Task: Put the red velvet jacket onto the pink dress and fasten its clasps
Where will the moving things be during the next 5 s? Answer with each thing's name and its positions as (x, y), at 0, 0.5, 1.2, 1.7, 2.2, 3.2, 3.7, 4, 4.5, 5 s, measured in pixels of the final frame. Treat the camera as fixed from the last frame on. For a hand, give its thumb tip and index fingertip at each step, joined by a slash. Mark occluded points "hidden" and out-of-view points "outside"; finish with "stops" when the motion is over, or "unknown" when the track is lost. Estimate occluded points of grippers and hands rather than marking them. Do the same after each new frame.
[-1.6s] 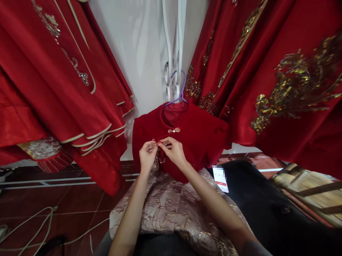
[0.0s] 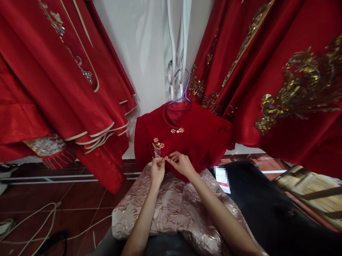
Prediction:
left hand: (163, 161)/(162, 159) (166, 164)/(163, 161) (168, 161)/(165, 160) (167, 162)/(166, 159) (160, 163)/(160, 160) (172, 167)/(172, 169) (162, 145)/(161, 143) (162, 143)/(164, 145) (181, 133)/(181, 131) (178, 130)/(178, 130)
right hand: (169, 159)/(171, 158) (175, 159)/(178, 158) (170, 159)/(169, 158) (170, 158)/(168, 158) (179, 158)/(176, 158) (170, 164)/(176, 163) (174, 164)/(180, 165) (169, 168)/(173, 169) (188, 180)/(188, 180) (190, 171)/(187, 164)

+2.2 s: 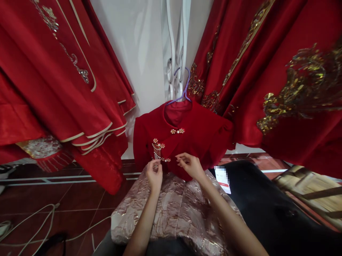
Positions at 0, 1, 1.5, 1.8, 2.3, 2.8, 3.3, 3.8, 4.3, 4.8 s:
red velvet jacket: (182, 142) (182, 141) (182, 142) (182, 141) (188, 142) (184, 141) (194, 129) (184, 117) stops
left hand: (159, 164)/(159, 161) (172, 168)/(172, 170) (161, 146)/(160, 144) (161, 145)/(163, 146) (180, 134)/(180, 132) (178, 131)/(178, 131) (164, 131)/(166, 122) (143, 117)/(143, 113) (141, 113)/(141, 111) (142, 113)/(141, 112)
right hand: (178, 159)/(176, 159) (170, 166)/(175, 164) (173, 166)/(179, 166) (169, 169)/(172, 171) (188, 182)/(188, 182) (190, 173)/(187, 166) (165, 132)/(174, 117) (203, 116)/(228, 98) (229, 131)/(214, 121) (236, 107)/(232, 107)

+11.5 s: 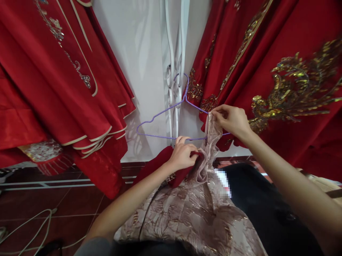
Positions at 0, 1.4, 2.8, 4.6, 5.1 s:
red velvet jacket: (160, 161) (146, 158) (152, 147) (165, 132) (169, 131)
pink brocade dress: (188, 201) (186, 191) (184, 190) stops
left hand: (196, 154)/(201, 156) (138, 132)/(138, 134) (152, 122)/(155, 121) (157, 109)/(158, 112) (155, 110)/(156, 114)
right hand: (215, 113)/(212, 112) (222, 111)/(224, 120) (217, 113)/(220, 122) (176, 137)/(176, 136) (180, 135)/(183, 138)

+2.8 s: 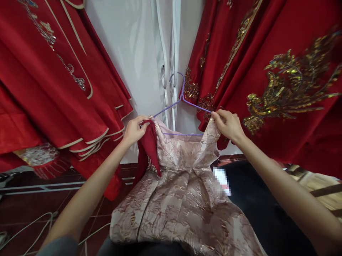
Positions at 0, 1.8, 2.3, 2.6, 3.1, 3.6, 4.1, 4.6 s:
red velvet jacket: (149, 148) (162, 133) (166, 132) (178, 132) (181, 131) (184, 130) (175, 124) (176, 125)
pink brocade dress: (182, 190) (180, 190) (180, 192) (180, 191) (178, 189) (179, 191) (175, 207) (175, 207)
left hand: (148, 123)/(152, 122) (153, 111)/(154, 113) (151, 111)/(152, 115) (152, 112)/(155, 115) (151, 112)/(154, 115) (153, 111)/(154, 115) (129, 111)/(128, 109) (147, 128)/(144, 124)
right hand: (212, 113)/(216, 121) (173, 137)/(173, 137) (177, 135)/(180, 138) unknown

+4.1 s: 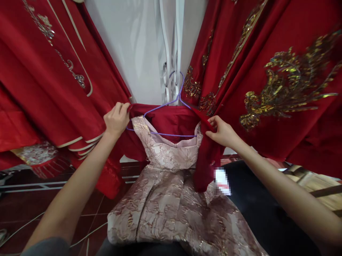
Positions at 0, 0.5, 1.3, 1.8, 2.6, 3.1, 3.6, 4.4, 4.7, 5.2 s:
red velvet jacket: (176, 124) (177, 124) (181, 148) (181, 148) (182, 148) (183, 147) (182, 147) (186, 141) (182, 146) (182, 145)
left hand: (130, 109)/(129, 107) (148, 127)/(145, 123) (173, 140)/(172, 132) (172, 140)/(171, 137) (177, 141)/(177, 140) (179, 140)/(179, 142) (180, 138)/(181, 138) (178, 141)/(184, 139) (154, 152)/(163, 151) (162, 152)/(160, 151)
right hand: (209, 132)/(209, 125) (204, 128)/(205, 118) (180, 140)/(182, 133) (179, 138)/(181, 134) (179, 139)/(180, 133) (182, 139)/(180, 129) (184, 137)/(184, 123) (196, 159)/(195, 153) (169, 165)/(165, 158) (167, 157)/(169, 154)

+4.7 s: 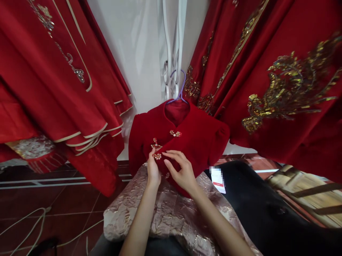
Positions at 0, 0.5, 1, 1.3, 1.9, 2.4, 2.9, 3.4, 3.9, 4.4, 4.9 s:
left hand: (153, 149)/(161, 149) (161, 149)/(159, 148) (159, 147)/(157, 142) (160, 146)/(158, 143) (157, 147)/(156, 145) (168, 162)/(162, 154) (162, 164)/(154, 154) (161, 162)/(161, 160) stops
right hand: (167, 162)/(163, 155) (165, 154)/(167, 152) (164, 143)/(164, 141) (163, 143)/(164, 141) (165, 145)/(162, 142) (174, 164)/(176, 162) (171, 175)/(175, 168) (164, 163)/(163, 159) (166, 161)/(163, 159) stops

